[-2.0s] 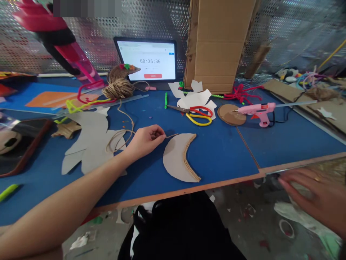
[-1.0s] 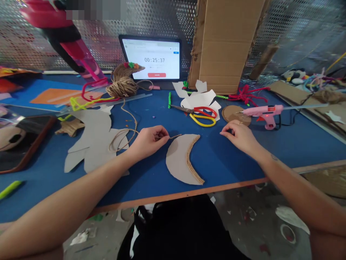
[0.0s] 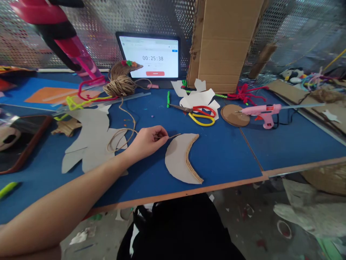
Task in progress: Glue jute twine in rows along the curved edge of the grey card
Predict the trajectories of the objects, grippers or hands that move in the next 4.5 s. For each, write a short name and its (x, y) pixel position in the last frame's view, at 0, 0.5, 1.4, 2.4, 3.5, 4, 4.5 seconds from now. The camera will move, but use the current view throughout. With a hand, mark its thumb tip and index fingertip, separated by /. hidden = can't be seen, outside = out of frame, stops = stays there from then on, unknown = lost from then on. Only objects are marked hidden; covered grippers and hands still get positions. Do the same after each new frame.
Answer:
jute twine strand: (128, 129) (127, 131) (130, 129) (132, 131) (133, 126) (139, 127) (137, 126)
left hand: (169, 138)/(167, 139) (170, 137)/(167, 138) (176, 152)/(177, 147) (177, 153)/(176, 147) (173, 137)/(172, 139) (186, 138)/(185, 140) (185, 139)/(183, 142)

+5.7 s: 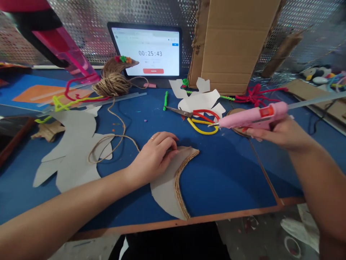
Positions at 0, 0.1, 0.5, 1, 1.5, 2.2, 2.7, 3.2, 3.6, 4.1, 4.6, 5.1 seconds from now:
grey crescent card edged with twine: (168, 183) (167, 183) (169, 189) (177, 162) stops
pink hot glue gun: (256, 117) (247, 120) (239, 130) (241, 145) (241, 148) (242, 147) (242, 147) (242, 148) (243, 147) (245, 147) (241, 146) (244, 147)
jute twine strand: (122, 136) (122, 135) (127, 138) (137, 137) stops
left hand: (175, 149)/(175, 152) (174, 149)/(174, 154) (189, 163)/(188, 163) (194, 189)/(192, 185) (192, 188)/(192, 183) (190, 191)/(192, 184) (190, 189)/(191, 184) stops
right hand: (246, 132)/(249, 131) (239, 134)/(238, 130) (234, 142)/(235, 139) (239, 158)/(237, 155) (238, 159)/(241, 157) (239, 158)/(243, 156) (240, 159)/(245, 157) (241, 159)/(246, 158) (243, 160)/(250, 157) (244, 159)/(251, 157) (238, 157)/(244, 156) (244, 159)/(248, 158)

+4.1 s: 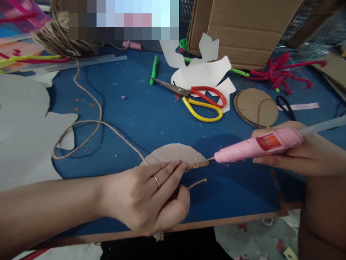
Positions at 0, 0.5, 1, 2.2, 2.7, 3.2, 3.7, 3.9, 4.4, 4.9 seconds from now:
grey crescent card edged with twine: (163, 157) (165, 158) (164, 158) (162, 192) stops
pink hot glue gun: (260, 145) (255, 144) (260, 144) (257, 125) (271, 129) (263, 140) (264, 129) (265, 125) stops
jute twine strand: (101, 121) (101, 122) (101, 122) (109, 121) (112, 120) (111, 119) (108, 120) (108, 119) (110, 119) (111, 119)
left hand: (179, 197)/(182, 190) (181, 197)/(183, 190) (182, 196)/(182, 189) (188, 164)/(191, 162) (189, 166)/(193, 163) (189, 168)/(193, 166) (189, 168)/(203, 164) (186, 164)/(208, 163) stops
right hand: (255, 160)/(266, 159) (248, 158)/(256, 157) (254, 160)/(261, 159) (245, 141)/(243, 135) (255, 146)/(251, 141) (253, 154)/(252, 153) unknown

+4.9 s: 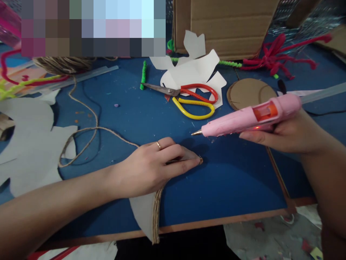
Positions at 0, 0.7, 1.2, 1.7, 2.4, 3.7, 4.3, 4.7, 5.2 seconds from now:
grey crescent card edged with twine: (151, 194) (150, 192) (149, 193) (150, 192) (150, 193) (150, 197) (150, 200) (150, 192) (155, 171)
pink hot glue gun: (255, 116) (253, 118) (253, 117) (254, 116) (254, 117) (260, 115) (254, 121) (247, 122) (261, 116)
jute twine strand: (96, 128) (97, 128) (96, 128) (96, 128) (97, 128) (94, 129) (91, 131) (88, 132) (89, 134)
left hand: (178, 165)/(200, 161) (185, 167)/(201, 162) (183, 167)/(202, 164) (184, 167)/(202, 163) (187, 166)/(202, 162) (180, 168)/(200, 163) (172, 173)/(191, 163) (178, 190)/(177, 167) (162, 186)/(181, 158)
right hand: (240, 136)/(240, 131) (240, 137)/(241, 131) (239, 137)/(239, 130) (240, 137)/(242, 131) (240, 137)/(242, 132) (244, 136)/(246, 133) (239, 140)/(240, 137) (236, 141)/(238, 139) (244, 137)/(261, 138)

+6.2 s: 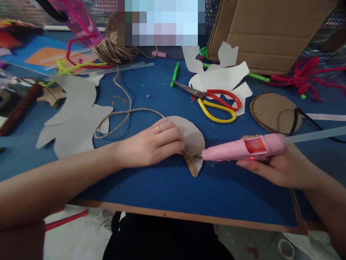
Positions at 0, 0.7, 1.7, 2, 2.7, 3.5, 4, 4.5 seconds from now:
pink hot glue gun: (247, 148) (245, 150) (247, 157) (252, 161) (246, 154) (242, 150) (246, 155) (247, 154)
left hand: (182, 150)/(181, 150) (177, 163)/(173, 164) (176, 166)/(174, 166) stops
right hand: (239, 164)/(226, 155) (235, 162)/(234, 164) (237, 164)/(249, 165) (242, 168)/(256, 171) (237, 165)/(249, 165) (236, 161)/(244, 162) (240, 168)/(249, 167) (239, 166)/(246, 164)

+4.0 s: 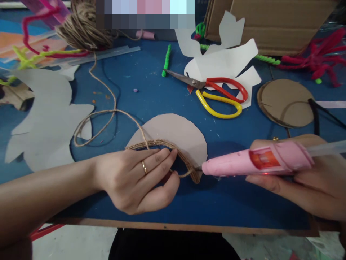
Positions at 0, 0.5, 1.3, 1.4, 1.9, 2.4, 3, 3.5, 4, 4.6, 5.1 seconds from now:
pink hot glue gun: (258, 160) (259, 158) (254, 158) (256, 159) (253, 157) (278, 150) (280, 144) (284, 144) (285, 144) stops
left hand: (174, 174)/(172, 176) (174, 174)/(171, 175) (174, 174)/(172, 175) (174, 175)/(173, 175) (174, 175)/(172, 176) (174, 170)/(182, 167) (178, 165)/(185, 162) (178, 171)/(188, 163) (174, 173)/(191, 169) (173, 177)/(189, 169) (176, 184)/(182, 182)
right hand: (252, 177)/(262, 174) (249, 173)/(258, 170) (246, 170)/(260, 171) (246, 171)/(260, 171) (244, 169)/(257, 169) (258, 165)/(266, 165) (255, 161)/(246, 151) (258, 162)/(252, 153) (256, 162)/(257, 158) (262, 161)/(261, 162) (262, 162)/(248, 156)

